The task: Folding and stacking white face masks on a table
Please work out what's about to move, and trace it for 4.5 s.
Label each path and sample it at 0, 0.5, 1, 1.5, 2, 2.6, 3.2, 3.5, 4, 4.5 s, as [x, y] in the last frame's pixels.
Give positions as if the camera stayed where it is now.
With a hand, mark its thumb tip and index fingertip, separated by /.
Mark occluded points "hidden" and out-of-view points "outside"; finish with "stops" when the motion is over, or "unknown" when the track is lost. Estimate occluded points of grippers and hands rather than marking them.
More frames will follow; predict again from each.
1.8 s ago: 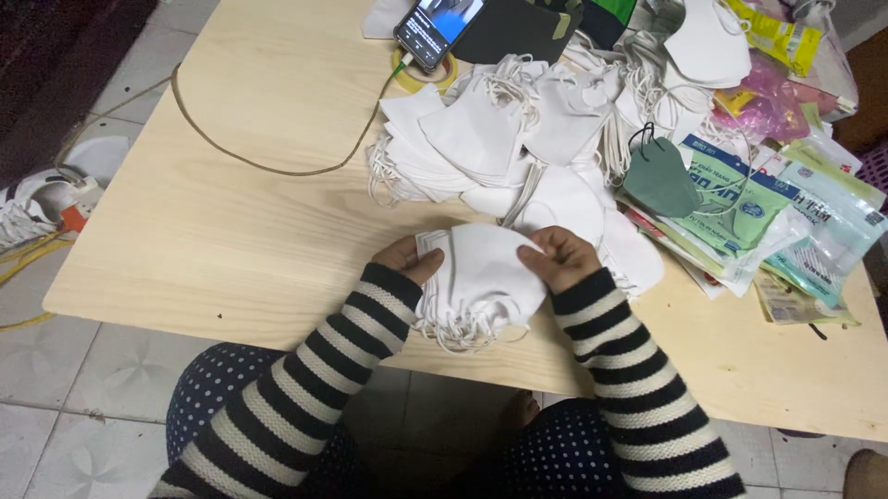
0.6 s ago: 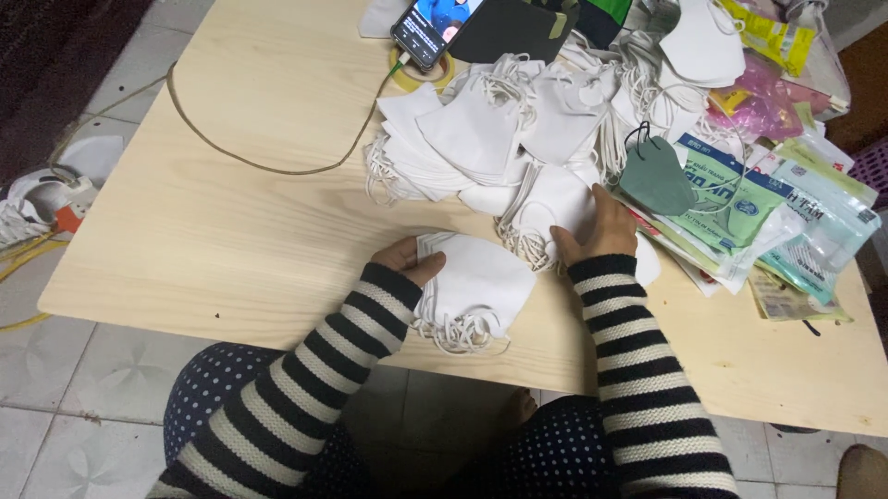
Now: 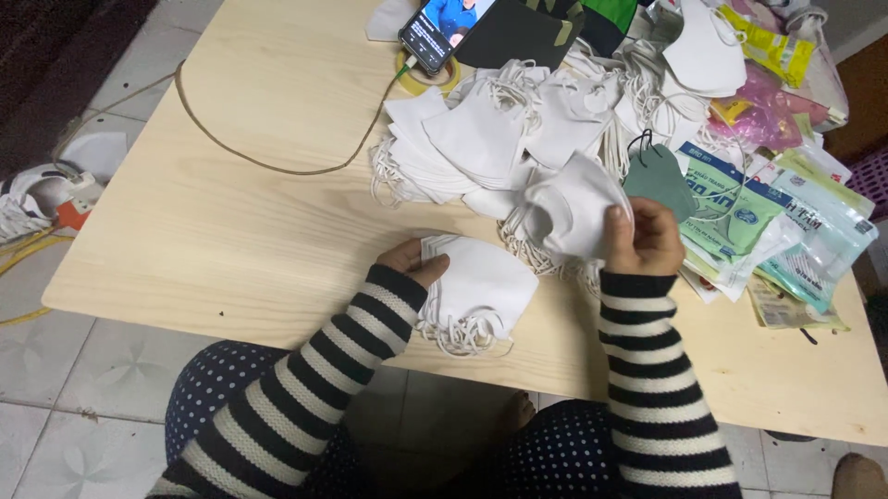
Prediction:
white face mask: [573, 208] [494, 278] [481, 278] [478, 278] [492, 278] [489, 281] [489, 282] [488, 283] hidden hidden
white face mask: hidden [562, 205] [562, 205] [562, 205] [562, 205] [562, 205] [562, 205] [556, 209] [529, 273] [490, 283]
left hand: [451, 254]/[448, 246] [453, 248]/[451, 243] [458, 244]/[457, 246] [458, 237]/[449, 235] [458, 243]/[454, 246] [465, 257]/[453, 244] stops
right hand: [615, 204]/[630, 200] [514, 254]/[521, 243] [502, 257]/[509, 246] [514, 245]/[512, 245] [518, 250]/[520, 244] [541, 230]/[550, 224] [560, 236]/[601, 188] [571, 224]/[590, 204] [545, 245]/[551, 235] [504, 262]/[511, 260]

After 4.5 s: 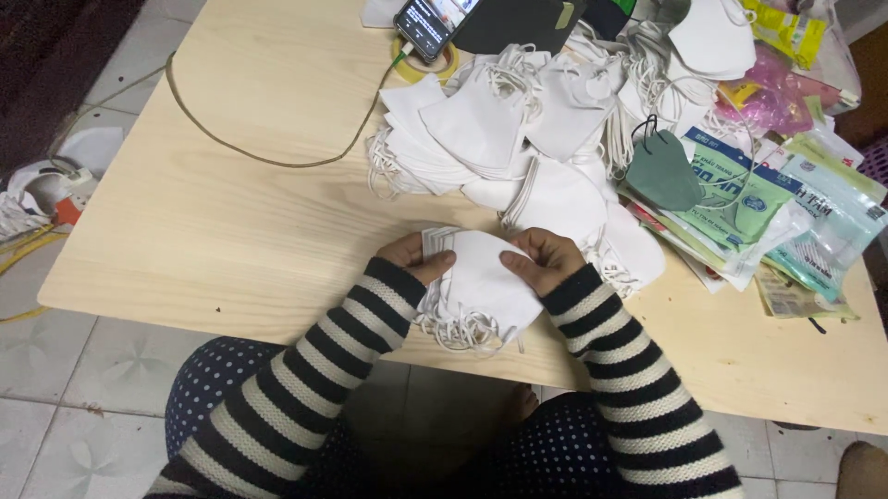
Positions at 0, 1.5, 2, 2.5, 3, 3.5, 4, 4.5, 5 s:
white face mask: [563, 198] [563, 198] [559, 204] [494, 282] stops
right hand: [504, 255]/[511, 252] [560, 227]/[599, 184] [592, 203]/[608, 198] [505, 262]/[515, 257] [502, 258]/[510, 255] [563, 220]/[595, 184] [559, 223]/[594, 186] [560, 224]/[596, 183] [560, 223]/[589, 189]

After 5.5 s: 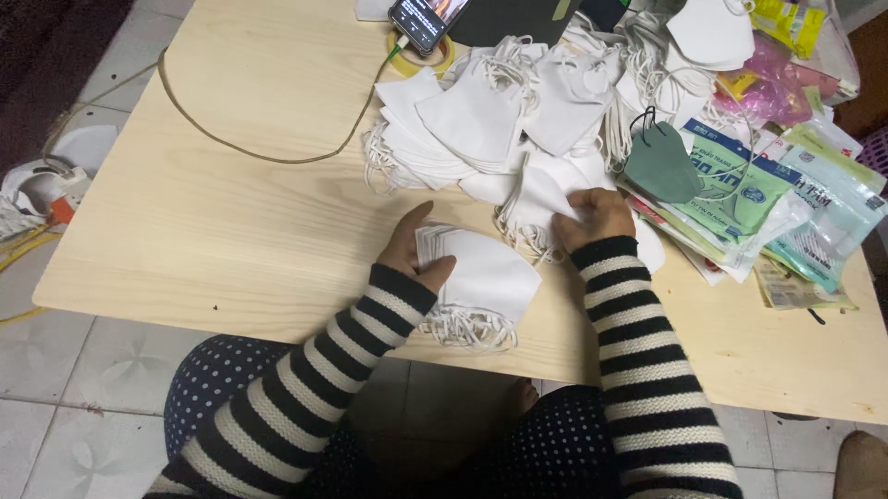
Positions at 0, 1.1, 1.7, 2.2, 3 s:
stack of white face masks: [476, 277] [471, 275] [406, 198] [436, 233] [455, 238]
white face mask: [547, 200] [484, 264] [406, 189] [438, 221] [455, 210]
small bunch of white face masks: hidden hidden [448, 276] [531, 224] [554, 219]
left hand: [455, 257]/[430, 207] [450, 244]/[442, 249] [353, 179]/[348, 186] [401, 207]/[387, 221] [417, 206]/[417, 194]
right hand: [560, 216]/[573, 205] [500, 274]/[503, 230] [450, 274]/[466, 219] [526, 234]/[549, 192] [585, 201]/[589, 191]

